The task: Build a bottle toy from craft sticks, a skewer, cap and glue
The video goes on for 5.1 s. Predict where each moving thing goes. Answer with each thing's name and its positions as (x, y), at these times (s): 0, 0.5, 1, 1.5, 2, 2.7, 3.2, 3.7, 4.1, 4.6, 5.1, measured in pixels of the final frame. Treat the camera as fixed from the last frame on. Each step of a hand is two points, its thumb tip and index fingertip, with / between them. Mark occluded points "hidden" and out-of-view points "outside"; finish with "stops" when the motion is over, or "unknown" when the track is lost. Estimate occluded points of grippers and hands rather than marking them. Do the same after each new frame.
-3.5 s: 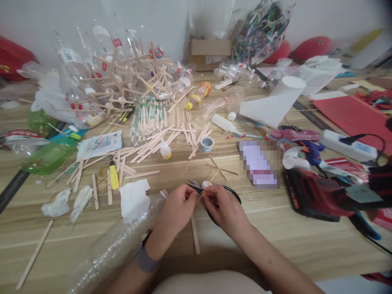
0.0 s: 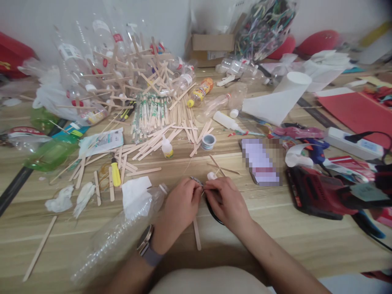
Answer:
wooden skewer with white cap: (202, 194) (202, 193) (205, 192) (203, 191) (199, 196) (198, 181) (200, 186) (191, 208) (196, 201) (200, 195) (203, 191)
left hand: (199, 187)/(200, 194) (199, 188)/(201, 194) (200, 188)/(205, 192) (201, 186)/(205, 191) (199, 183)/(201, 187) (192, 177)/(195, 182) (197, 179)/(199, 183) (197, 185)/(201, 186) (197, 186)/(202, 185) (198, 186)/(202, 184) (199, 186)/(203, 188)
right hand: (208, 190)/(205, 186) (208, 192)/(203, 189) (212, 187)/(209, 180) (210, 190)/(206, 184) (222, 181)/(228, 172) (217, 179)/(221, 181) (200, 189)/(199, 187) (207, 189)/(203, 190) (209, 192)/(202, 193) stops

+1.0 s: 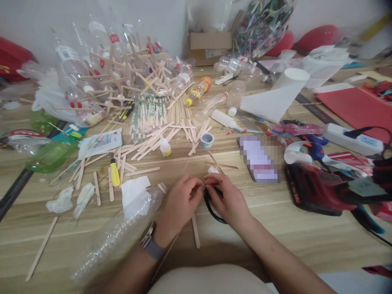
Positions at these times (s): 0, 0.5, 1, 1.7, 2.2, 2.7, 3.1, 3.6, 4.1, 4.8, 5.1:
wooden skewer with white cap: (203, 190) (201, 190) (197, 195) (196, 180) (198, 185) (190, 206) (194, 199) (199, 193) (201, 189) (199, 192) (191, 205)
left hand: (198, 187)/(204, 190) (199, 184)/(203, 190) (197, 181)/(200, 186) (190, 176)/(194, 180) (195, 177)/(197, 182) (196, 183)/(199, 184) (195, 184)/(200, 183) stops
right hand: (210, 185)/(207, 179) (208, 188)/(204, 182) (219, 179)/(225, 170) (215, 177)/(218, 179) (198, 187)/(198, 185) (205, 187)/(201, 188) (207, 190)/(200, 191) (210, 190)/(203, 191) (208, 192)/(202, 193) (206, 191)/(204, 190) (204, 189)/(204, 189)

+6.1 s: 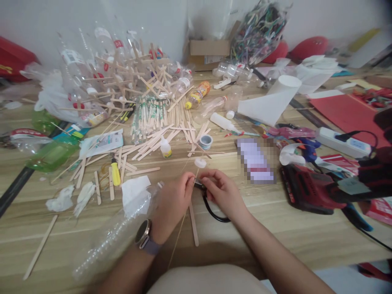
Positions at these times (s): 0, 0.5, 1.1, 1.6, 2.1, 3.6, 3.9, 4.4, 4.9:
wooden skewer with white cap: (187, 204) (195, 194) (193, 198) (188, 211) (188, 210) (192, 202) (192, 202) (189, 209) (189, 210)
left hand: (192, 179)/(194, 180) (190, 186)/(196, 186) (192, 184)/(193, 183) (195, 182)/(191, 180) (195, 181)/(195, 174) (194, 187)/(199, 191) (191, 185)/(197, 186) (193, 185)/(197, 186) (191, 184)/(194, 185)
right hand: (200, 178)/(200, 178) (197, 186)/(195, 180) (196, 187)/(196, 183) (198, 185)/(197, 184) (197, 184)/(198, 185) (196, 186)/(197, 187) (197, 187)/(197, 186) (198, 183)/(199, 184) (199, 183)/(199, 186)

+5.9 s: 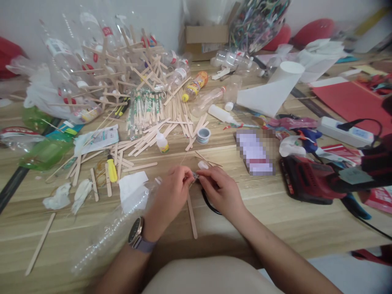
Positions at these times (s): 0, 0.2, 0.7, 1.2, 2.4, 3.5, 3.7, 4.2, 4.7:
wooden skewer with white cap: (190, 187) (194, 182) (192, 184) (185, 200) (180, 202) (187, 208) (182, 205) (179, 206) (170, 204)
right hand: (201, 177)/(195, 175) (199, 178)/(194, 178) (200, 176)/(195, 175) (200, 176)/(197, 178) (201, 184)/(197, 185) (201, 180)/(199, 184) (204, 182)/(201, 186) (203, 185)/(203, 191) (200, 182)/(201, 188)

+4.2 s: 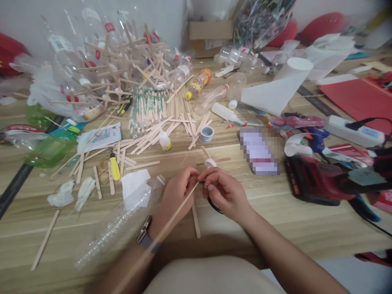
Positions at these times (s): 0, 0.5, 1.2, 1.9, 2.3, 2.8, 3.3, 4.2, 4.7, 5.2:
wooden skewer with white cap: (183, 205) (174, 203) (179, 205) (185, 209) (189, 212) (185, 211) stops
left hand: (197, 176)/(200, 179) (195, 176)/(199, 179) (194, 177)/(198, 178) (197, 180)/(199, 181) (198, 184)/(202, 181) (193, 183)/(196, 186) (189, 183)/(194, 187) (194, 184)/(197, 187) (194, 186)/(198, 187) (194, 185)/(197, 190)
right hand: (207, 184)/(207, 191) (203, 181)/(205, 187) (204, 180)/(215, 175) (211, 177)/(212, 174) (209, 180)/(203, 182) (204, 184)/(202, 182) stops

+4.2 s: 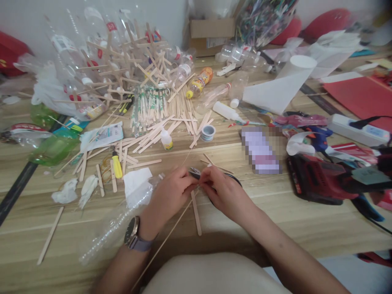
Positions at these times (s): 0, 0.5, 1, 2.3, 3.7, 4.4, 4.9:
right hand: (205, 182)/(202, 182) (205, 183)/(203, 182) (205, 183)/(204, 182) (205, 191)/(203, 195) (206, 189)/(203, 192) (206, 188)/(206, 192) (206, 187)/(202, 190)

